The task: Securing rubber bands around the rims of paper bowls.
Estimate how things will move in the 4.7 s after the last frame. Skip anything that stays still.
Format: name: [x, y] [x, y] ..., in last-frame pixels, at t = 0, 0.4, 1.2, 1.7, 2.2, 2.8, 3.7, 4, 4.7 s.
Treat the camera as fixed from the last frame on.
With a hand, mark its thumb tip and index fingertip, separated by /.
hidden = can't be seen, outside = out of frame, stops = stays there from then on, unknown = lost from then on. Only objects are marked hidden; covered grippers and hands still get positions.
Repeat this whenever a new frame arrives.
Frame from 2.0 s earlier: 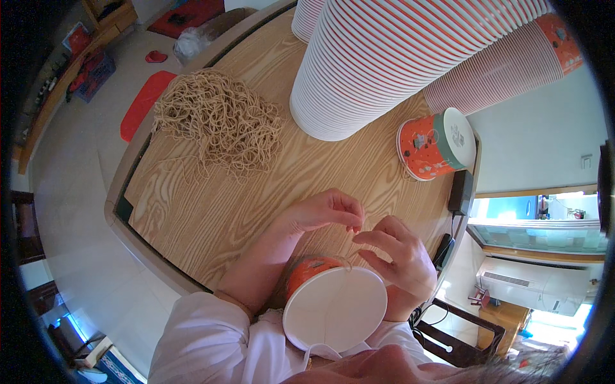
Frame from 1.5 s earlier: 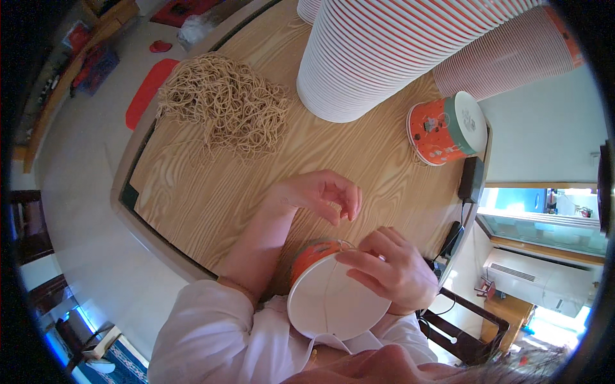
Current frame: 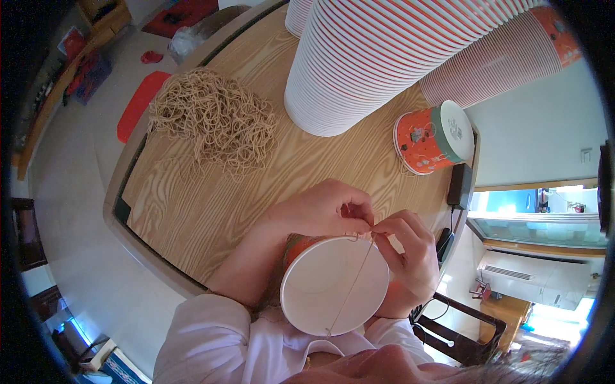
orange paper bowl with white inside: [333, 283] [334, 283] [336, 281] [337, 280] [337, 281] [341, 285] [340, 288] [348, 292] [336, 276]
thin tan elastic string: [362, 263] [363, 262] [365, 260] [367, 259] [365, 259] [364, 260] [374, 257] [384, 252] [374, 247]
left hand: [364, 234]/[367, 225] [368, 234]/[369, 223] [369, 232]/[372, 222] [354, 229]/[357, 225] [356, 226]/[362, 225] [363, 227]/[365, 234] [353, 242]/[354, 239] [340, 251]/[340, 248] [324, 236]/[319, 231]
right hand: [374, 238]/[381, 231] [379, 233]/[382, 226] [382, 230]/[382, 223] [384, 241]/[389, 236] [383, 227]/[384, 221] [383, 225]/[384, 219] [386, 234]/[390, 228] [389, 237]/[393, 230] [387, 242]/[387, 235]

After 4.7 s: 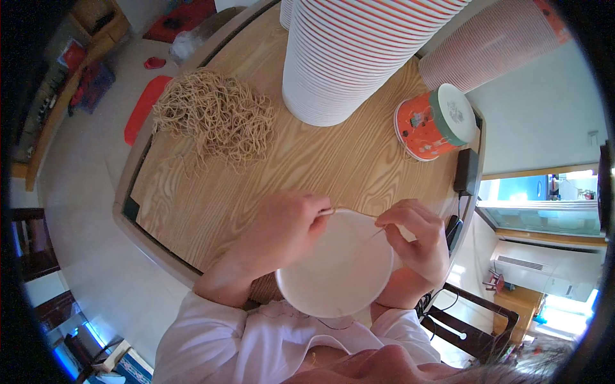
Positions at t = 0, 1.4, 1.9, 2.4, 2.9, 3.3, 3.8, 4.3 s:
orange paper bowl with white inside: [336, 263] [382, 143] [470, 137] [472, 103] [441, 122] [447, 125] [452, 132] [452, 132]
thin tan elastic string: [375, 233] [396, 174] hidden hidden hidden hidden hidden hidden
left hand: [324, 223]/[320, 218] [360, 182]/[375, 157] [457, 147]/[446, 63] [455, 113]/[462, 63] [423, 129]/[428, 87] [416, 133]/[423, 101] [327, 2]/outside unknown
right hand: [387, 228]/[387, 220] [414, 187]/[423, 150] [490, 174]/[506, 150] [481, 137]/[501, 124] [445, 152]/[467, 138] [448, 160]/[472, 149] [500, 84]/[508, 67] unknown

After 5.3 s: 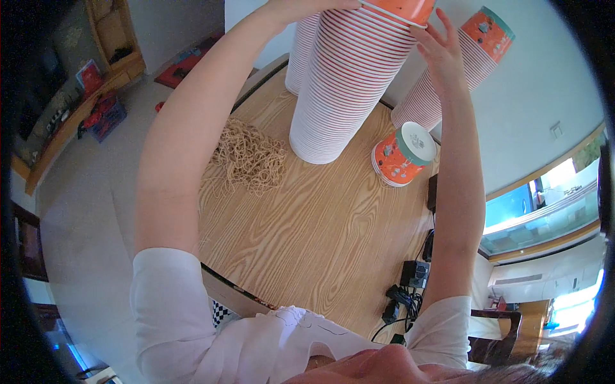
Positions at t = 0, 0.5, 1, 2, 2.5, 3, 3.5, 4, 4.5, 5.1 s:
orange paper bowl with white inside: [398, 10] outside [533, 162] [329, 214] [325, 208] stops
thin tan elastic string: hidden hidden hidden [187, 187] [222, 143] [319, 185] [329, 206] [349, 200] [343, 197] [349, 197]
left hand: [367, 1]/outside outside [496, 36]/outside [184, 188]/[183, 184] [217, 134]/[222, 132] [359, 220]/[370, 186] [250, 179]/[228, 150] [360, 221]/[362, 188] [348, 206]/[354, 179] [351, 201]/[349, 195]
right hand: [420, 29]/[438, 14] outside [555, 149]/[569, 134] [366, 220]/[370, 191] [376, 215]/[382, 191] [365, 212]/[376, 195] [398, 209]/[402, 206] [359, 209]/[362, 198] [363, 202]/[365, 192] [364, 203]/[368, 193]

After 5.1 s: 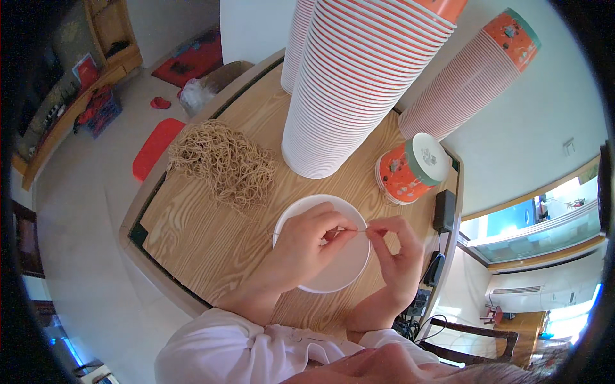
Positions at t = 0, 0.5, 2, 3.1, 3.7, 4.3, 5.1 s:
thin tan elastic string: [350, 230] [347, 229] [341, 227] [334, 226] [346, 230] stops
right hand: [367, 236]/[372, 225] [362, 240]/[371, 228] [362, 230]/[366, 225] [347, 235]/[355, 225] [363, 227]/[365, 233] [361, 229]/[365, 227] [356, 233]/[363, 226]

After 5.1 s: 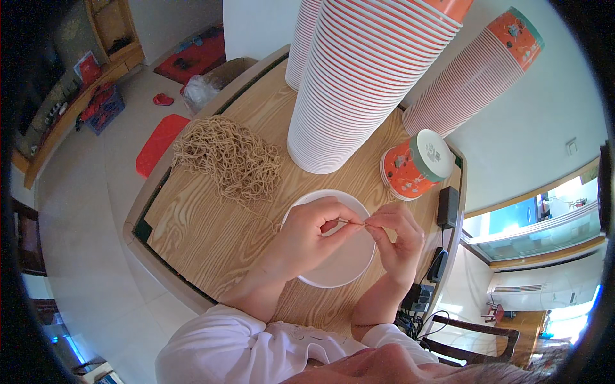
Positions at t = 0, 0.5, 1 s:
thin tan elastic string: [350, 222] [329, 203] [325, 204]
left hand: [354, 228]/[357, 221] [334, 209]/[333, 203] [332, 209]/[331, 205]
right hand: [363, 227]/[370, 220] [358, 197]/[363, 189] [365, 209]/[358, 193]

